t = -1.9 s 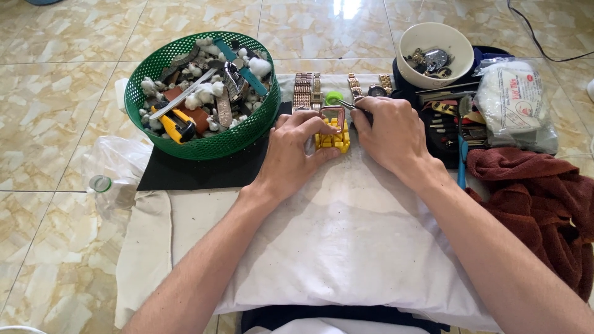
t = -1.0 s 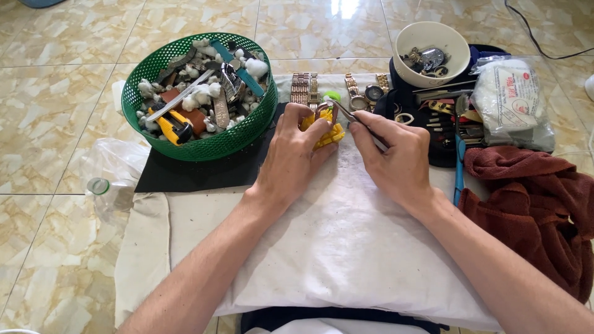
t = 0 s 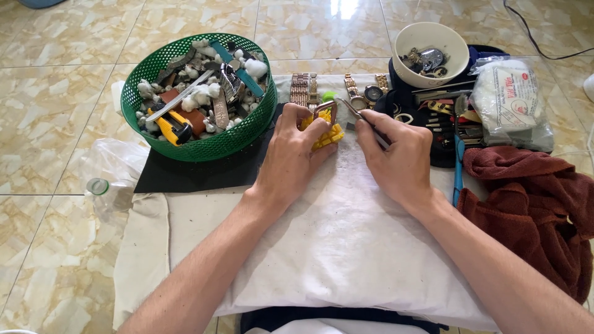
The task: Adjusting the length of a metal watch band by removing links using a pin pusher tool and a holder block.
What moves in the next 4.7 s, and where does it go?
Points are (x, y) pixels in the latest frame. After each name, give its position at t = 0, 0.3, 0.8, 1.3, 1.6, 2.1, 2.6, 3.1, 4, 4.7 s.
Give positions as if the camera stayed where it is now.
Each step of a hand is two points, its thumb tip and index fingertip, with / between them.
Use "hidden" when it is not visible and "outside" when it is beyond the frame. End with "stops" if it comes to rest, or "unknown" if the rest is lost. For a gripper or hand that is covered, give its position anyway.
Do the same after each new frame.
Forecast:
curved metal tweezers: (361, 119) (357, 122) (368, 120) (364, 121) (362, 121) (359, 123) (360, 124) (361, 121) (359, 122) (351, 127)
right hand: (364, 121)/(359, 110) (360, 124)/(355, 113) (369, 123)/(362, 112) (368, 126)/(362, 114) (366, 126)/(358, 115) (360, 127)/(356, 115) (364, 128)/(360, 116) (366, 125)/(360, 113) (365, 129)/(362, 113) (350, 129)/(346, 115)

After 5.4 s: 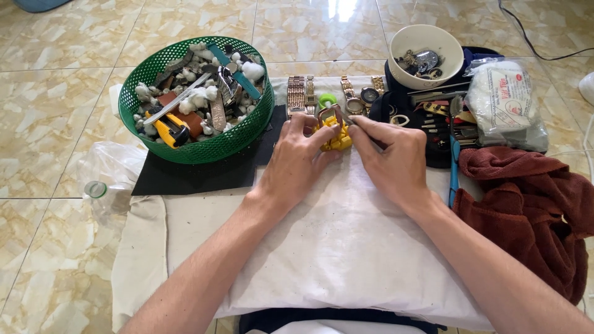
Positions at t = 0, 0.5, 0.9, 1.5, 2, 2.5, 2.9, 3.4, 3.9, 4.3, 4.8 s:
yellow plastic holder block: (335, 137) (336, 136) (335, 136) (333, 137) (323, 132) (324, 131) (324, 131) (325, 131) (324, 132) stops
curved metal tweezers: (358, 128) (361, 123) (356, 125) (356, 125) (366, 120) (360, 126) (362, 127) (361, 128) (368, 121) (371, 109) (348, 110)
right hand: (353, 130)/(350, 115) (360, 125)/(356, 111) (356, 128)/(352, 113) (354, 128)/(351, 114) (365, 123)/(361, 108) (357, 129)/(353, 116) (364, 130)/(358, 117) (363, 132)/(357, 120) (371, 126)/(365, 114) (370, 112)/(369, 103) (348, 115)/(349, 109)

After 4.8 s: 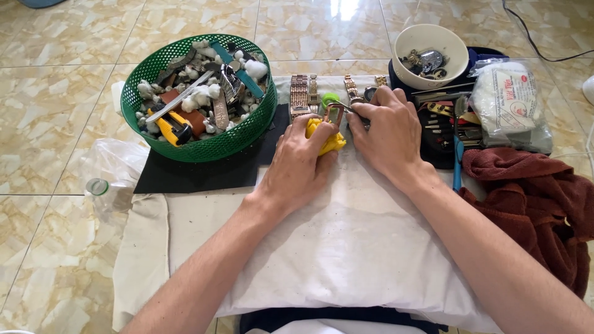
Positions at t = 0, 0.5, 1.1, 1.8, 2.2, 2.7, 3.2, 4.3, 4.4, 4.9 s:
small dark abrasive piece: (352, 129) (352, 129) (354, 133) (358, 122) (365, 113) (362, 113) (355, 121) (342, 120) stops
left hand: (333, 153)/(337, 131) (331, 151)/(337, 125) (334, 159)/(335, 134) (336, 160)/(336, 134) (334, 155)/(338, 133) (343, 164)/(330, 137) (337, 147)/(331, 129) (340, 149)/(323, 129) (340, 150)/(320, 129) (338, 154)/(320, 129)
right hand: (350, 116)/(351, 109) (361, 121)/(362, 112) (351, 139)/(353, 131) (361, 121)/(362, 121) (372, 110)/(367, 112) (374, 117)/(360, 107) (361, 124)/(352, 117) (349, 125)/(345, 116) (348, 125)/(343, 114) (346, 123)/(342, 112)

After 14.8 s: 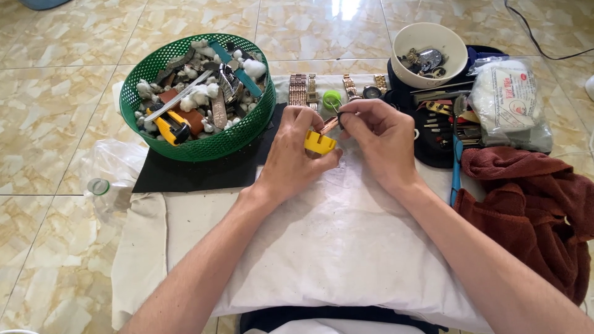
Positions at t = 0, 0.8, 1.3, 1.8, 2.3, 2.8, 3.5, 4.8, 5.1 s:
right hand: (344, 120)/(339, 111) (351, 115)/(348, 105) (339, 122)/(332, 114) (342, 120)/(337, 116) (339, 126)/(334, 120) (344, 123)/(338, 116) (343, 123)/(338, 115) (349, 118)/(344, 109) (355, 113)/(352, 103)

